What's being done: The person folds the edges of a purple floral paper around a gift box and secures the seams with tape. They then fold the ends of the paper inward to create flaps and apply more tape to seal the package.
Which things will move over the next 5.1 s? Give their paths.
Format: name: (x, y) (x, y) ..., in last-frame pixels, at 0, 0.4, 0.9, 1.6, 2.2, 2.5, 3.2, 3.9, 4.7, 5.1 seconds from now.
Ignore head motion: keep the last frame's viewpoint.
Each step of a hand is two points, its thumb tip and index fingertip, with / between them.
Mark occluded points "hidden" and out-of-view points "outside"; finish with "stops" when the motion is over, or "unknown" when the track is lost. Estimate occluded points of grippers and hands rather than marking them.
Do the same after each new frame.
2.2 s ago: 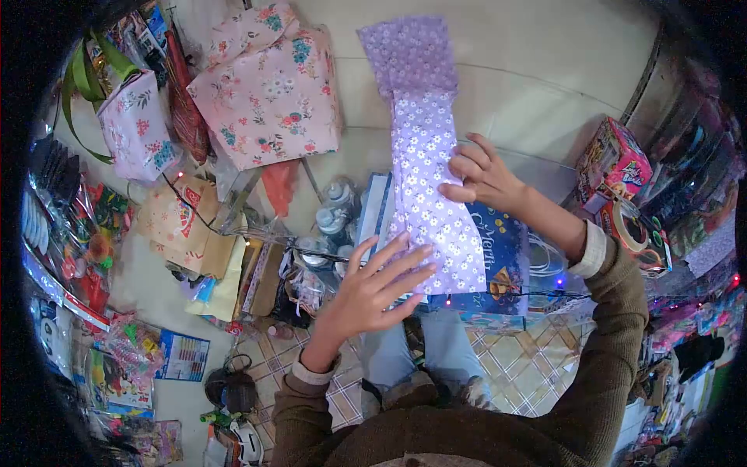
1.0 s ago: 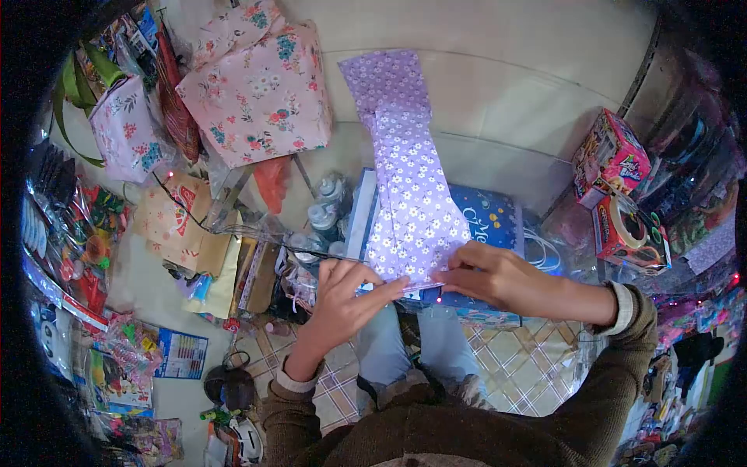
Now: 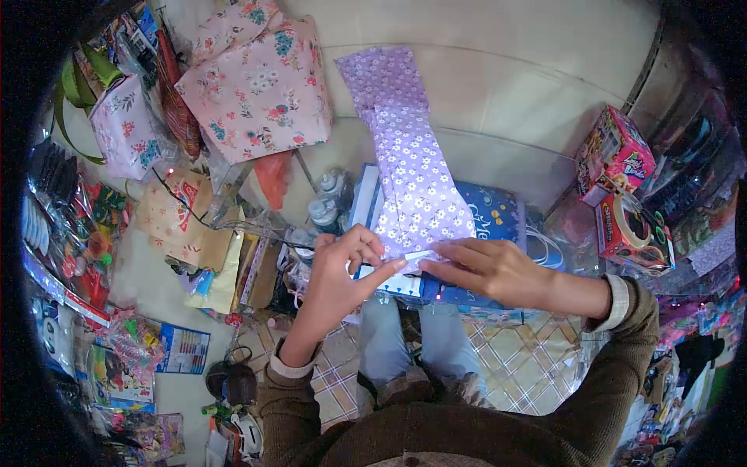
purple floral paper-wrapped gift: (409, 165) (411, 165) (410, 164) (408, 158) (407, 158) (408, 158) (408, 159) (410, 138) (405, 182) (404, 178)
left hand: (397, 265)/(377, 258) (391, 263)/(368, 262) (389, 288)/(396, 268) (380, 273)/(403, 259) (378, 276)/(395, 267) (374, 283)/(398, 268) (379, 280)/(388, 266) (419, 281)/(398, 247) (425, 286)/(444, 268) (428, 293)/(453, 277)
right hand: (463, 280)/(428, 263) (464, 274)/(429, 257) (458, 280)/(425, 258) (451, 283)/(430, 258) (476, 282)/(448, 256) (482, 289)/(461, 254) (484, 285)/(470, 251) (456, 239)/(469, 225) (504, 239)/(522, 186) (491, 282)/(480, 268)

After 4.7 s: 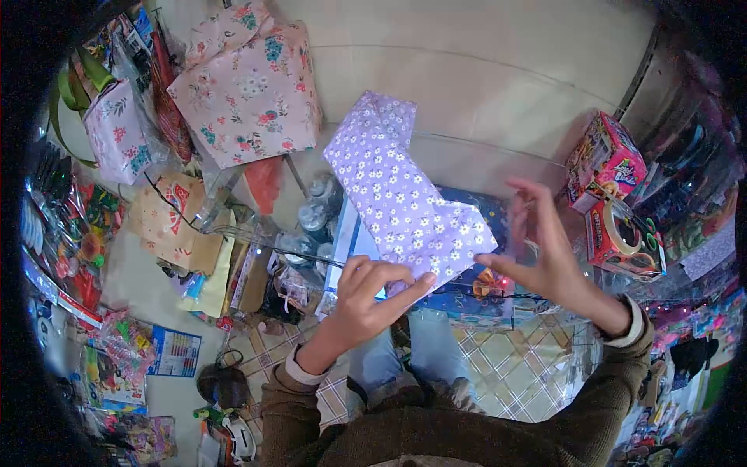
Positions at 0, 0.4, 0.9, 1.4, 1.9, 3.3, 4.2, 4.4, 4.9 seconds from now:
purple floral paper-wrapped gift: (391, 190) (390, 186) (361, 184) stops
left hand: (411, 294)/(429, 276) (413, 301)/(438, 285) (370, 294)/(382, 282) (364, 306)/(361, 294) (356, 295)/(342, 298) (356, 297)/(384, 273) (347, 286)/(359, 274) stops
right hand: (490, 248)/(509, 194) (477, 289)/(466, 276) (419, 285)/(411, 268) (425, 283)/(417, 266) (438, 267)/(429, 253) (434, 270)/(409, 259) (410, 285)/(403, 269) (410, 284)/(406, 275) (401, 286)/(391, 272)

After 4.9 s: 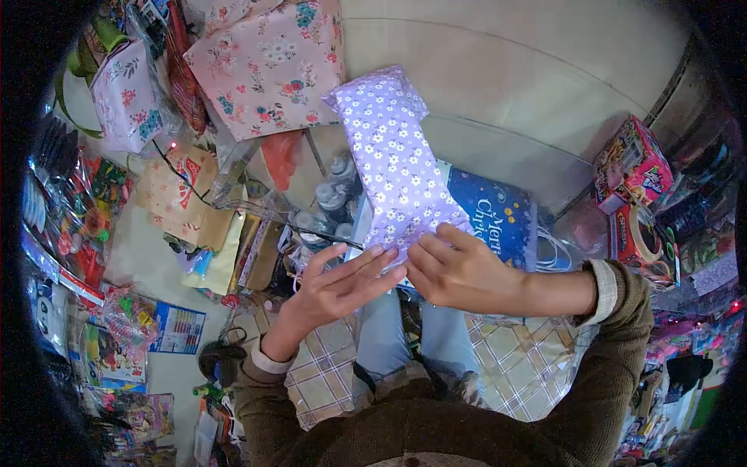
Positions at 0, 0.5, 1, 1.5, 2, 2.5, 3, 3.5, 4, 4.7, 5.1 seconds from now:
purple floral paper-wrapped gift: (393, 162) (391, 159) (390, 154) (386, 151) (386, 151) (389, 152) (390, 152) (395, 158) (436, 143) (445, 150) (447, 152)
left hand: (373, 273)/(393, 260) (372, 272)/(390, 260) (367, 274)/(382, 271) (363, 275)/(366, 281) (363, 274)/(362, 284) (363, 272)/(355, 286) (367, 276)/(358, 291) (358, 264)/(347, 260) (444, 275)/(427, 213) (419, 273)/(440, 252) (414, 273)/(438, 252)
right hand: (430, 274)/(421, 259) (419, 279)/(410, 267) (439, 273)/(423, 255) (453, 265)/(429, 241) (470, 257)/(447, 237) (477, 257)/(451, 236) (475, 261)/(455, 234) (446, 272)/(434, 253) (501, 227)/(501, 210) (498, 270)/(511, 243) (489, 278)/(486, 258)

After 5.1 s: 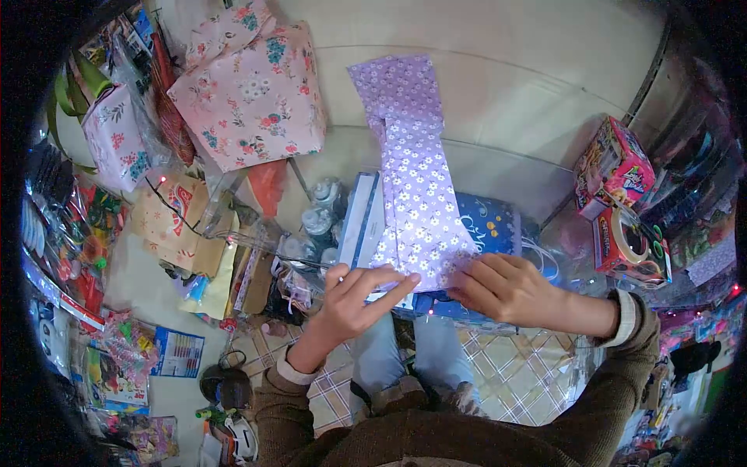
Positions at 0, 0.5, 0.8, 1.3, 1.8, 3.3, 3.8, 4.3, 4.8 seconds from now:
left hand: (392, 294)/(412, 274) (395, 293)/(395, 281) (391, 288)/(373, 279) (394, 268)/(379, 272) (401, 267)/(382, 271) (373, 269)/(396, 257) (375, 268)/(395, 258) (382, 276)/(398, 260) (394, 274)/(411, 261)
right hand: (466, 295)/(461, 277) (472, 290)/(458, 269) (461, 280)/(455, 267) (466, 290)/(439, 279) (460, 283)/(438, 260) (448, 272)/(432, 256) (462, 276)/(439, 257) (457, 284)/(442, 269) (469, 278)/(446, 258)

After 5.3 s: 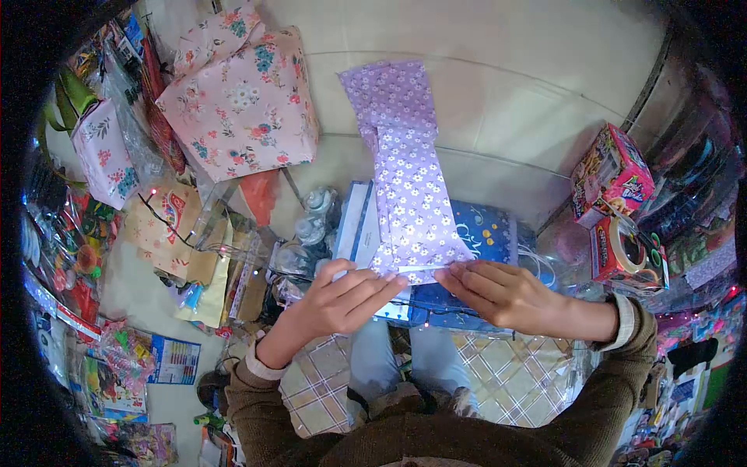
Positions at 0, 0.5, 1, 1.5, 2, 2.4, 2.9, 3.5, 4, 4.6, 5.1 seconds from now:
purple floral paper-wrapped gift: (409, 180) (409, 189) (427, 182) (446, 213) (447, 227) (448, 224) stops
left hand: (379, 292)/(398, 278) (373, 305)/(395, 294) (442, 328)/(424, 315) (437, 321)/(453, 314) (419, 335)/(443, 321) (422, 325)/(415, 314) (430, 320)/(403, 320) (424, 314)/(397, 317) (427, 315)/(401, 308) (410, 311)/(432, 297) (408, 310)/(428, 300)
right hand: (478, 296)/(444, 275) (439, 299)/(431, 287) (449, 296)/(459, 279) (479, 305)/(469, 291) (492, 331)/(492, 316) (488, 325)/(487, 310) (491, 317)/(495, 301) (487, 324)/(481, 313) (486, 320)/(474, 299) stops

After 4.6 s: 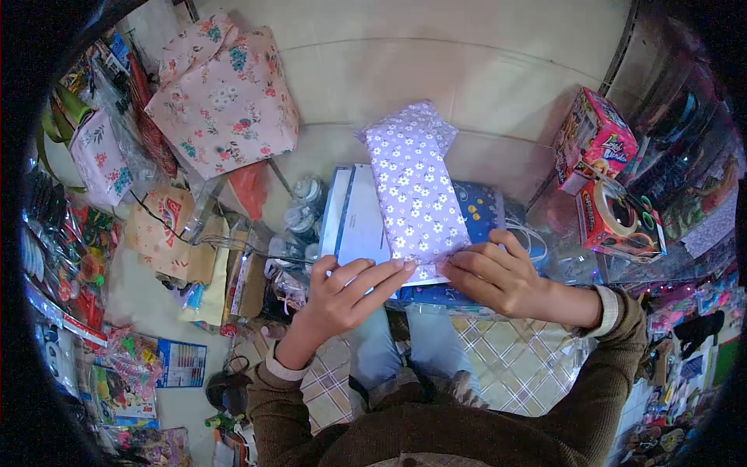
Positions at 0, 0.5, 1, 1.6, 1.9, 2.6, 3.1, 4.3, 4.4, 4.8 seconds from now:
left hand: (388, 282)/(407, 266) (387, 283)/(404, 270) (373, 283)/(394, 271) (378, 280)/(393, 274) (399, 284)/(397, 237) (406, 271)/(412, 215) (398, 267)/(418, 225) (388, 265)/(372, 260) (384, 270)/(373, 266) (371, 272)/(369, 264)
right hand: (463, 284)/(446, 266) (468, 283)/(445, 263) (473, 281)/(453, 262) (441, 290)/(443, 279) (441, 296)/(445, 283) (444, 281)/(440, 260) (440, 263)/(432, 223) (440, 264)/(430, 227) stops

